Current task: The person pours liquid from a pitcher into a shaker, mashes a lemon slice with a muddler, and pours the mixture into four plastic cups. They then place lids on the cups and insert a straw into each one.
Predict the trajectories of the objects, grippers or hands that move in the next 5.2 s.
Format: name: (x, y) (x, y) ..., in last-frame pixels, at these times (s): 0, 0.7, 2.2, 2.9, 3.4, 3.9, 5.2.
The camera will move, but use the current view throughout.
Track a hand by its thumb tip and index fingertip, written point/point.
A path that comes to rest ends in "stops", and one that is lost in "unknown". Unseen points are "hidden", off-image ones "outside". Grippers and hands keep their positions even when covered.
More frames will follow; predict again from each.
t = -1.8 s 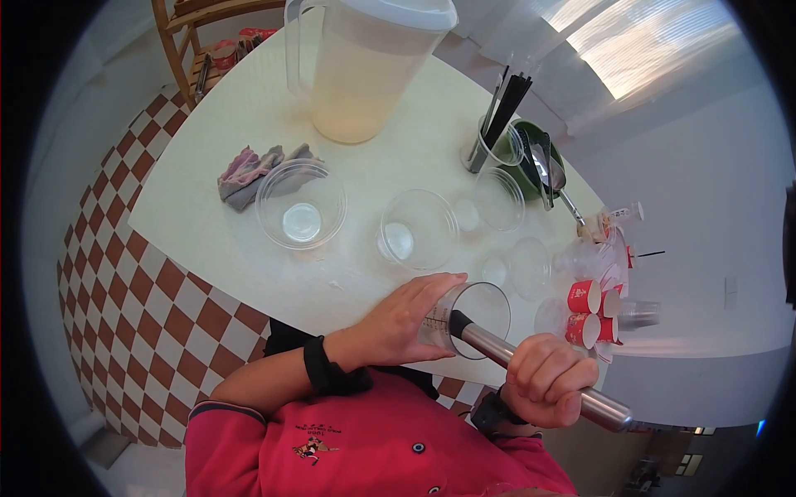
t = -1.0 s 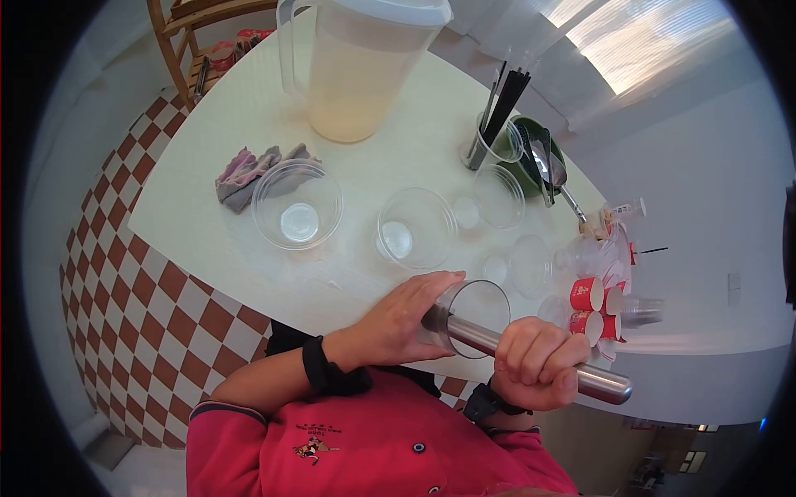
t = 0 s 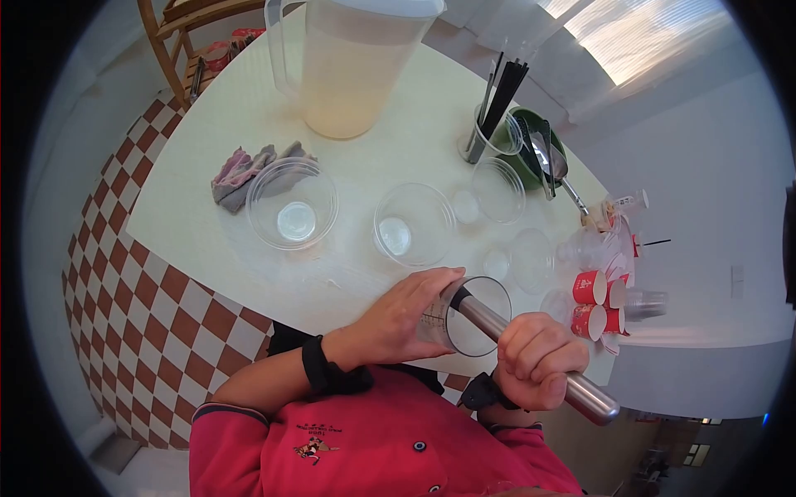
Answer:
steel muddler with black tip: (532, 353) (523, 362) (531, 360) (529, 353) (527, 356) (568, 362) (645, 335)
clear graduated shaker cup: (465, 314) (466, 315) (466, 314) (467, 314) (466, 315) (455, 310) (443, 309)
left hand: (445, 347)/(462, 273) (447, 349)/(463, 272) (443, 346)/(464, 271) (439, 346)/(463, 271) (441, 347)/(463, 271) (448, 350)/(453, 264) (443, 351)/(443, 261)
right hand: (551, 377)/(535, 371) (550, 393)/(532, 386) (546, 388)/(533, 380) (537, 376)/(530, 373) (532, 377)/(526, 373) (543, 371)/(535, 374) (664, 331)/(655, 323)

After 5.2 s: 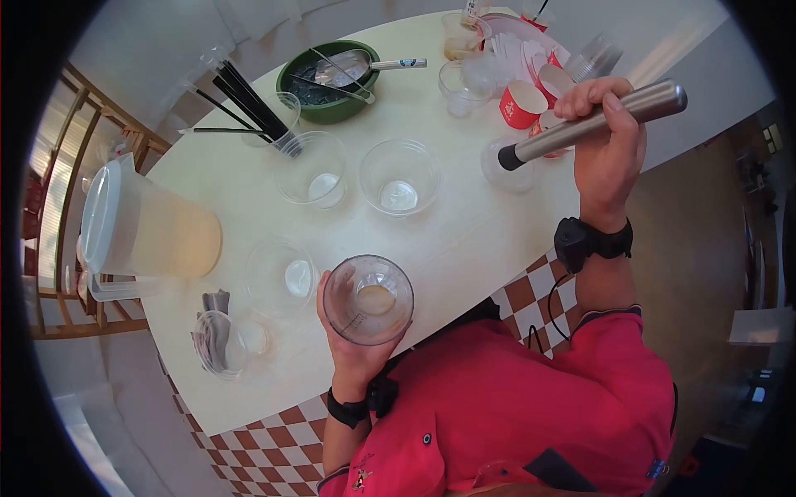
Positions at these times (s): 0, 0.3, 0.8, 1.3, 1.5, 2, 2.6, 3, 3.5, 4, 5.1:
steel muddler with black tip: (590, 124) (552, 131) (452, 154) (440, 146) (443, 145) (458, 135) stops
clear graduated shaker cup: (369, 299) (368, 299) (366, 297) (373, 292) (373, 290) (355, 308) (371, 343) (406, 268) (404, 174) (449, 160) (319, 354)
plastic pitcher with white lid: (152, 231) (152, 231) (152, 231) (152, 231) (152, 231) (152, 231) (152, 231) (152, 231) (143, 231) (110, 245) (161, 461)
left hand: (411, 323)/(326, 272) (411, 323)/(326, 272) (410, 322)/(327, 271) (411, 321)/(328, 269) (406, 324)/(331, 272) (404, 336)/(302, 290) (411, 353)/(288, 328) (201, 350)/(91, 320) (81, 272)/(107, 276) (53, 284)/(75, 297) unknown
right hand: (613, 94)/(590, 94) (553, 103)/(547, 103) (472, 178)/(453, 166) (466, 173)/(449, 164) (470, 166)/(446, 154) (447, 293)/(418, 215) (396, 407)/(334, 247) (411, 365)/(352, 186) (400, 284)/(385, 91) (431, 285)/(437, 72) (368, 412)/(278, 280)

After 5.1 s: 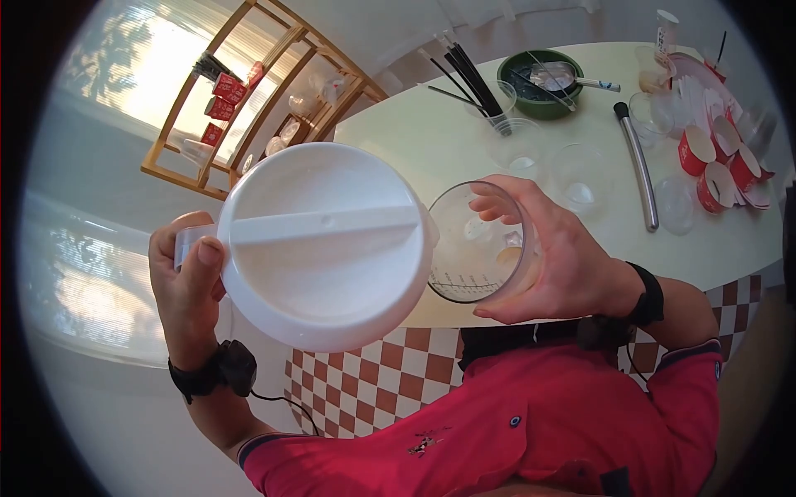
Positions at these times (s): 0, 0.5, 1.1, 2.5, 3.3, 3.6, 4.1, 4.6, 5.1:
clear graduated shaker cup: (483, 244) (492, 272) (499, 283) (494, 260) (559, 241) (562, 261) (522, 254) (517, 249) (518, 247)
plastic pitcher with white lid: (326, 246) (355, 274) (380, 278) (313, 238) (305, 133) (337, 126) (351, 126) (361, 124) (365, 124)
left hand: (202, 238)/(218, 227) (211, 291)/(185, 235) (205, 312)/(166, 226) (162, 226)/(203, 208) (237, 107)/(251, 129) (282, 100)/(291, 121) (296, 117)/(306, 137) (296, 131)/(312, 132) (282, 253)/(268, 225)
right hand: (487, 310)/(481, 184) (494, 328)/(487, 207) (500, 337)/(494, 219) (493, 331)/(492, 188) (536, 323)/(548, 187) (542, 328)/(555, 206) (513, 314)/(528, 203) (508, 303)/(524, 205) (513, 294)/(522, 207)

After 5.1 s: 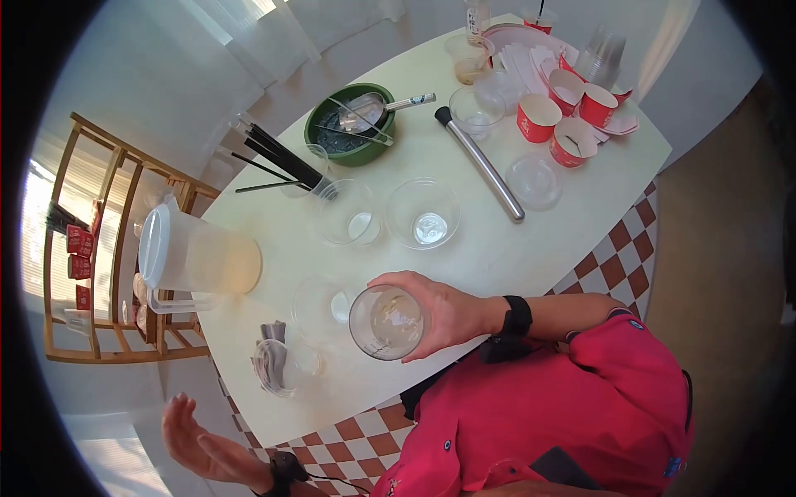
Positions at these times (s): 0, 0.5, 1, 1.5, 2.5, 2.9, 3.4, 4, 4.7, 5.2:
clear domed shaker lid: (473, 109) (473, 109) (473, 109) (469, 109) (424, 290) (391, 323) (368, 338) (356, 356) (360, 359) (380, 341)
small clear shaker cap: hidden hidden hidden hidden (435, 289) (404, 313) (384, 331) (364, 350) (372, 352) (360, 355)
left hand: (193, 434)/(167, 410) (357, 389)/(320, 360) (367, 400)/(337, 377) (373, 395)/(341, 379) (403, 356)/(341, 322) (402, 356)/(334, 323) (406, 357)/(337, 325) (413, 358)/(343, 322) (418, 351)/(345, 326) (427, 352)/(339, 327)
right hand: (409, 360)/(374, 281) (501, 304)/(478, 233) (467, 138)/(474, 84) (480, 126)/(485, 97) (472, 305)/(388, 276) (434, 331)/(346, 314) (421, 346)/(341, 339) (387, 370)/(338, 349) (373, 361)/(348, 351) (350, 349)/(333, 355)

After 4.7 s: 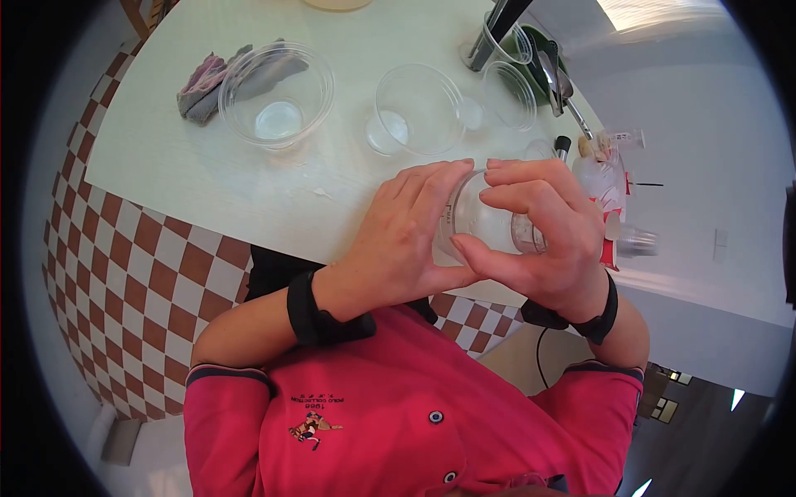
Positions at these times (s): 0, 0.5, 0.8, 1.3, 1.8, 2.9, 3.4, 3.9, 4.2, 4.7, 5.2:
clear graduated shaker cup: (450, 219) (449, 215) (447, 213) (450, 216) (442, 217) (441, 260) (453, 264) (450, 285) (457, 287) (452, 290) (456, 310)
clear domed shaker lid: (485, 217) (484, 219) (494, 216) (490, 216) (481, 226) (469, 268) (476, 267) (467, 292) (474, 296) (469, 295) (471, 315)
small clear shaker cap: (530, 231) (537, 224) (586, 240) (547, 237) (516, 223) (478, 266) (480, 265) (470, 296) (476, 302) (471, 297) (468, 318)
left hand: (471, 259)/(472, 167) (488, 269)/(471, 161) (480, 269)/(471, 160) (477, 270)/(471, 161) (476, 267)/(467, 165) (433, 291)/(420, 208) (440, 301)/(436, 209) (440, 305)/(437, 215) (442, 304)/(441, 213) (435, 307)/(431, 213) (443, 305)/(444, 215)
right hand: (471, 229)/(494, 198) (500, 199)/(497, 185) (551, 211)/(547, 183) (497, 222)/(516, 195) (480, 227)/(472, 191) (519, 311)/(566, 268) (528, 311)/(579, 278) (524, 322)/(575, 298) (528, 318)/(582, 294) (518, 322)/(573, 300) (528, 344)/(589, 316)

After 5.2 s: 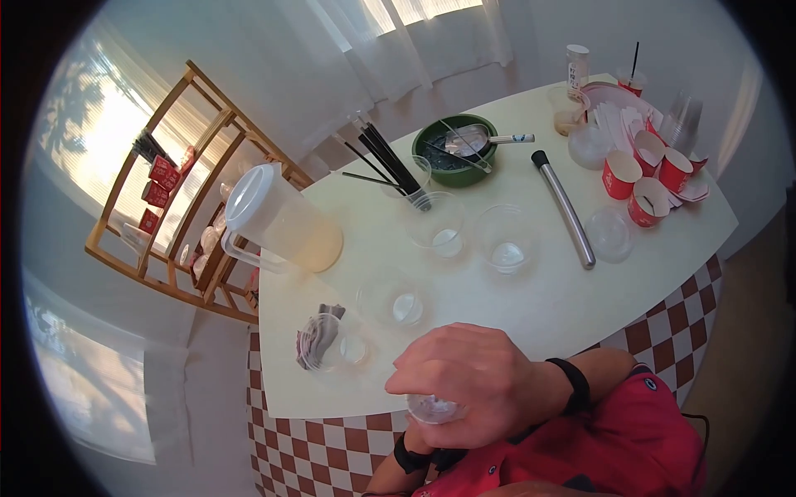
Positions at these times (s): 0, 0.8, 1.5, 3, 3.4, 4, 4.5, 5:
clear graduated shaker cup: (428, 405) (500, 376) (516, 370) (477, 386) (511, 382) (504, 381) (489, 389) (491, 393)
clear domed shaker lid: (434, 405) (520, 381) (544, 361) (504, 382) (543, 380) (532, 374) (514, 383) (517, 387)
small clear shaker cap: (434, 408) (546, 391) (580, 354) (542, 383) (585, 382) (572, 370) (548, 374) (551, 382)
left hand: (487, 395)/(433, 344) (542, 386)/(503, 321) (554, 388)/(520, 327) (522, 399)/(478, 341) (552, 398)/(518, 336) (546, 402)/(511, 341) (538, 402)/(498, 347) (533, 401)/(496, 342)
right hand: (425, 415)/(405, 389) (518, 384)/(516, 348) (543, 376)/(552, 335) (507, 425)/(518, 380) (542, 409)/(554, 353) (531, 403)/(541, 356) (503, 399)/(505, 362) (507, 407)/(514, 367)

